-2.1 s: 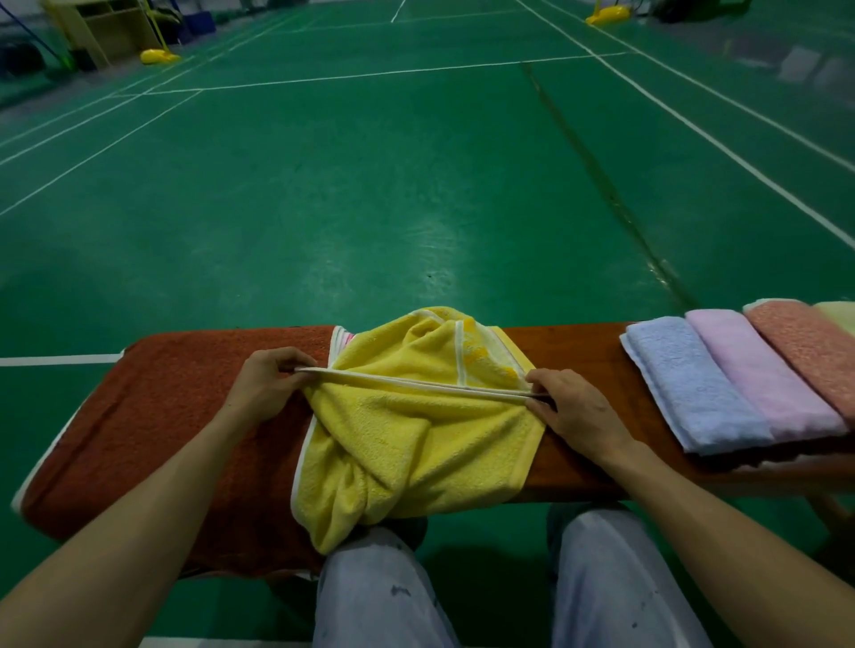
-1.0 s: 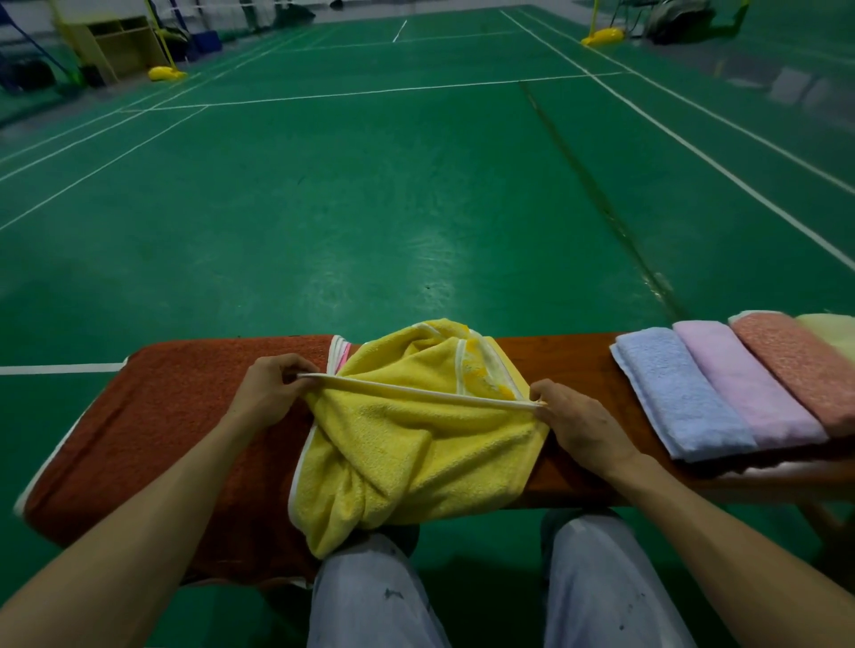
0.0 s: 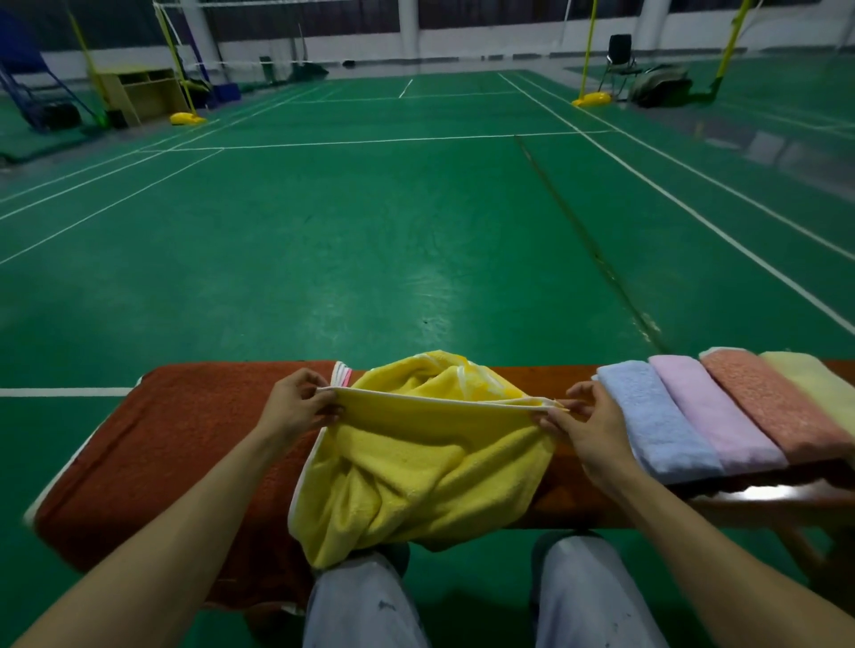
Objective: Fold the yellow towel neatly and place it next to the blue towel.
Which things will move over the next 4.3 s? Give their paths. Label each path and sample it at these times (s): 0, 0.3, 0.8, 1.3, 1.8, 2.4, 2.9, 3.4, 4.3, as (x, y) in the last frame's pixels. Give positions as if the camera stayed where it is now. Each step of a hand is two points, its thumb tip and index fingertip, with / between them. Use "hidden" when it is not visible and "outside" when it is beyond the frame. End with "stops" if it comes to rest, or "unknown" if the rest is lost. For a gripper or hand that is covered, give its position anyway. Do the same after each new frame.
bright yellow towel: (417, 457) (441, 451) (490, 395) (463, 330) (451, 349) (448, 388) (453, 421) (465, 440) (462, 429)
left hand: (334, 392)/(329, 391) (367, 362)/(363, 360) (390, 315)/(389, 311) (380, 310)/(377, 305) (357, 345)/(355, 335) (336, 406)/(332, 391) (328, 440)/(328, 419) (347, 397)/(341, 385) (367, 373)/(361, 358)
right hand: (544, 410)/(564, 393) (561, 356)/(579, 349) (551, 283)/(565, 280) (535, 283)/(549, 280) (543, 334)/(554, 327) (571, 397)/(584, 384) (591, 421)/(602, 408) (579, 388)/(591, 372) (547, 370)/(561, 357)

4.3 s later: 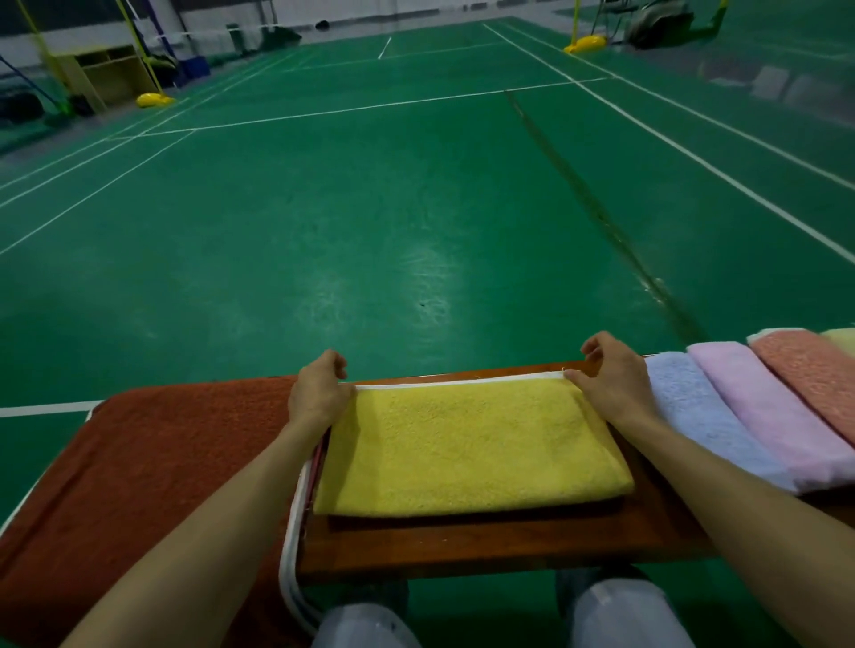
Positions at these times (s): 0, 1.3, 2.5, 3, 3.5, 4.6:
bright yellow towel: (468, 446) (425, 423) (393, 439) (376, 435) (409, 453) (456, 469)
left hand: (353, 386)/(345, 369) (595, 393)/(566, 400) (347, 394)/(355, 369) (382, 395)/(402, 376) (401, 450)/(414, 392) (452, 504)/(442, 399)
right hand: (565, 370)/(580, 353) (609, 451)/(641, 440) (324, 486)/(338, 466) (368, 462)/(363, 447) (394, 463)/(431, 404) (463, 522)/(489, 401)

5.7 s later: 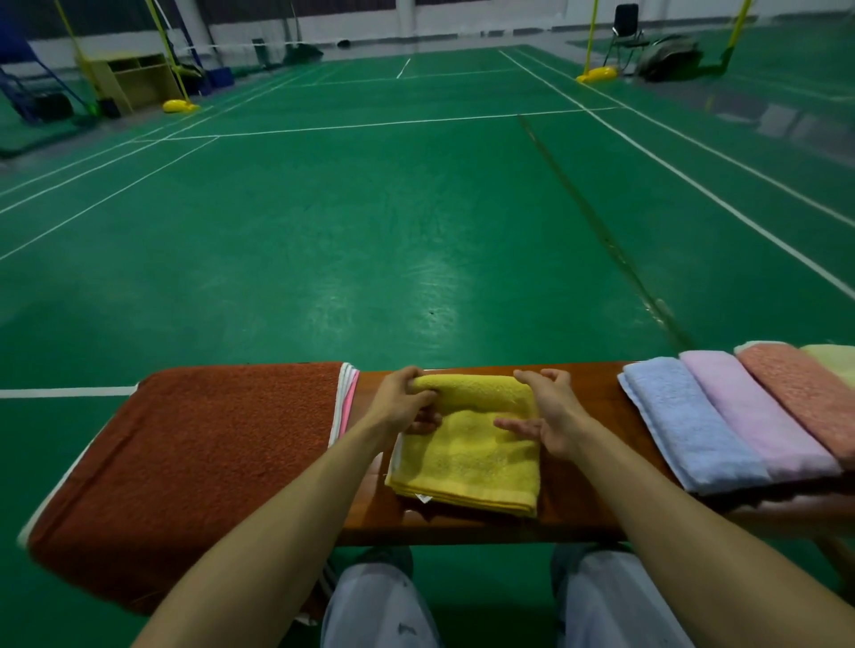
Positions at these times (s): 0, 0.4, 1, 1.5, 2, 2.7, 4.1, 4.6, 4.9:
bright yellow towel: (468, 444) (465, 446) (475, 465) (475, 474) (479, 491) (471, 477) (628, 403) (629, 404) (636, 417)
left hand: (434, 394)/(433, 387) (413, 371)/(413, 380) (436, 452)/(430, 406) (433, 473)/(436, 436) (492, 443)/(488, 416) (449, 480)/(433, 446) (601, 388)/(603, 371) (589, 400)/(589, 368) (512, 417)/(505, 376)
right hand: (509, 373)/(530, 369) (507, 388)/(525, 377) (520, 447)/(520, 402) (501, 429)/(504, 392) (485, 468)/(477, 420) (502, 487)/(486, 429) (615, 432)/(639, 397) (613, 420)/(645, 385) (561, 431)/(583, 393)

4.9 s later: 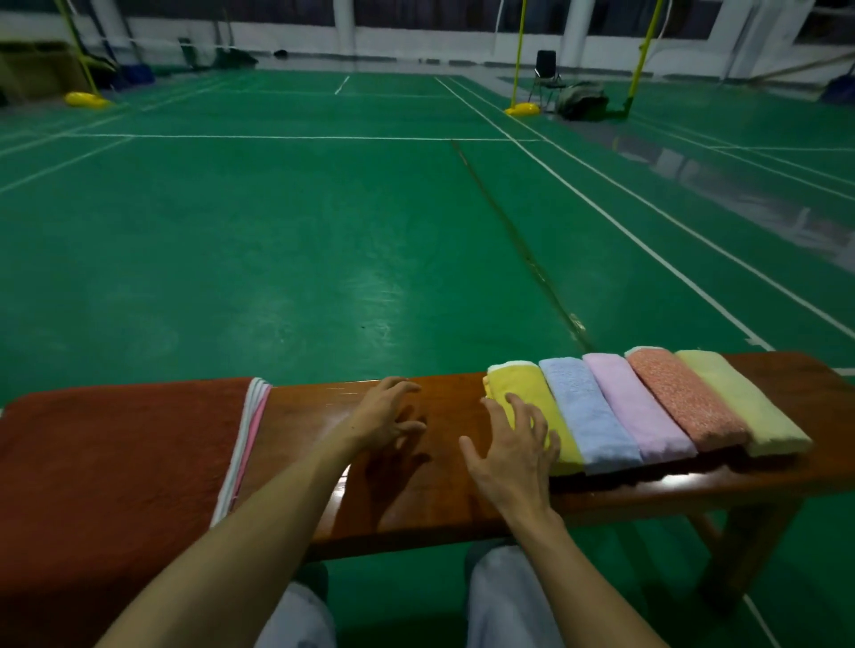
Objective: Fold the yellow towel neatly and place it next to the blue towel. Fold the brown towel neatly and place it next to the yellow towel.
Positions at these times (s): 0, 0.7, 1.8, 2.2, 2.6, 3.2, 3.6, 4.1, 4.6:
brown towel with leaf pattern: (114, 488) (114, 488) (112, 508) (113, 506) (100, 514) (125, 501) (206, 477) (289, 463) (302, 468)
left hand: (423, 425)/(418, 386) (213, 436)/(223, 419) (210, 434)/(223, 418) (210, 433)/(222, 420) (206, 436)/(221, 426) (233, 429)/(250, 418) (333, 433)/(341, 402) (427, 430)/(432, 398) (415, 424)/(437, 409)
right hand: (462, 435)/(484, 399) (211, 494)/(234, 455) (208, 485)/(232, 444) (216, 485)/(228, 448) (215, 482)/(231, 454) (254, 439)/(267, 418) (363, 434)/(371, 422) (445, 423)/(459, 410) (421, 439)/(437, 413)

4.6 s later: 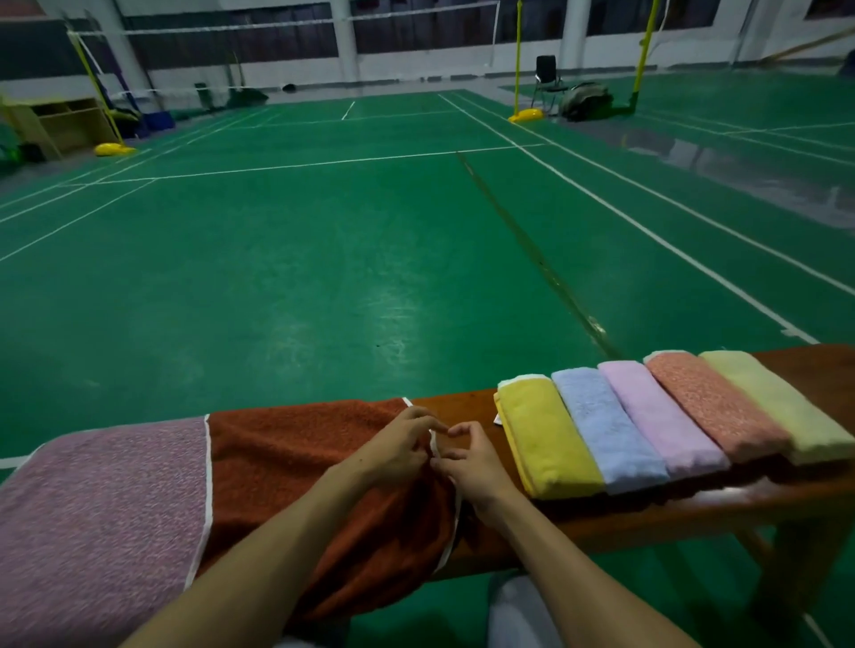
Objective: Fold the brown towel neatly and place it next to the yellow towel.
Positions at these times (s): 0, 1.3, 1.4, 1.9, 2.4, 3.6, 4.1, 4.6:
brown towel with leaf pattern: (321, 494) (361, 502) (365, 501) (351, 527) (315, 538) (323, 523) (328, 520) (341, 518)
left hand: (422, 449)/(444, 432) (456, 443)/(467, 400) (455, 442)/(477, 404) (407, 475)/(394, 470) (325, 477)/(308, 482) (179, 504)/(158, 516) (197, 506)/(166, 509) (219, 485)/(213, 483)
right hand: (428, 464)/(443, 436) (489, 422)/(506, 410) (473, 428)/(489, 417) (404, 480)/(421, 454) (369, 480)/(387, 466) (360, 425)/(373, 411) (357, 430)/(361, 408) (420, 496)/(423, 432)

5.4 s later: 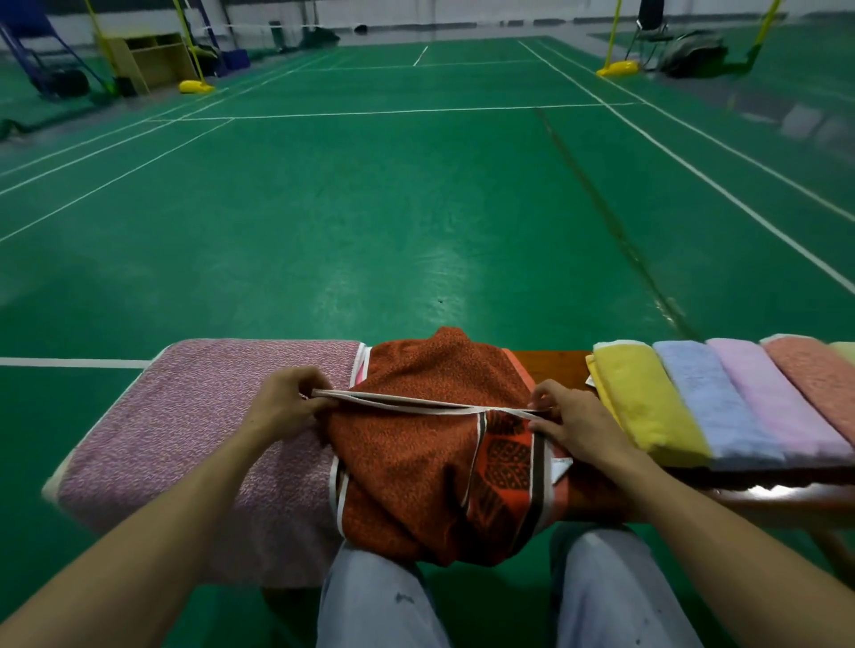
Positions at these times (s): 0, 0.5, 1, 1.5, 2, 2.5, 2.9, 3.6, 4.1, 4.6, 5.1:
brown towel with leaf pattern: (441, 452) (437, 451) (438, 451) (457, 452) (467, 448) (482, 427) (503, 367) (469, 321) (477, 345) (469, 375) (474, 401)
left hand: (332, 405)/(329, 397) (317, 396)/(329, 391) (313, 392)/(323, 386) (338, 395)/(341, 378) (349, 378)/(349, 372) (379, 330)/(378, 324) (398, 289)/(394, 282) (379, 308)/(374, 301) (367, 341)/(360, 328) (345, 390)/(342, 376) (345, 397)/(346, 391)
right hand: (526, 425)/(532, 403) (536, 442)/(528, 405) (536, 418)/(537, 396) (576, 391)/(582, 368) (584, 377)/(607, 360) (575, 320)/(597, 305) (569, 273)/(584, 257) (563, 289)/(576, 274) (597, 341)/(610, 329) (608, 373)/(627, 365) (624, 385)/(643, 373)

